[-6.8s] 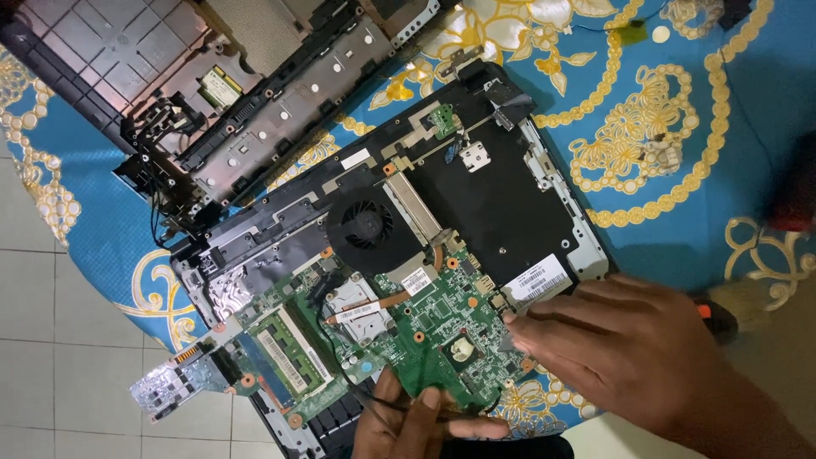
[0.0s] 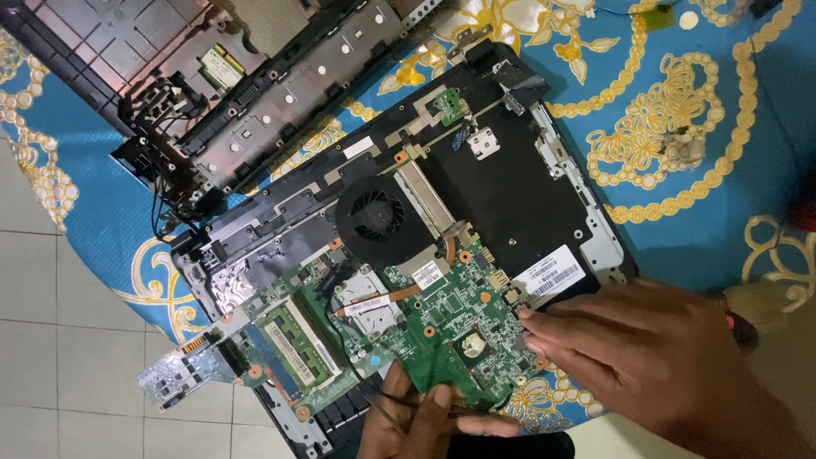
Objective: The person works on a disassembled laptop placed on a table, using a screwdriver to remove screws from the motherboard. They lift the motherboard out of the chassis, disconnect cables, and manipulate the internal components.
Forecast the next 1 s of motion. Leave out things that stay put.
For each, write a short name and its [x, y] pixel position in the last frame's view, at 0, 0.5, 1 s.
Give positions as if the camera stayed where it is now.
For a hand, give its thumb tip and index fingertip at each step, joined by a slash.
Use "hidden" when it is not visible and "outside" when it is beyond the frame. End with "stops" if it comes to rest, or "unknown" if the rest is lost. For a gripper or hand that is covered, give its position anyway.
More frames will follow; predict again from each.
left hand: [457, 376]/[449, 357] [448, 365]/[441, 345] [437, 373]/[402, 344]

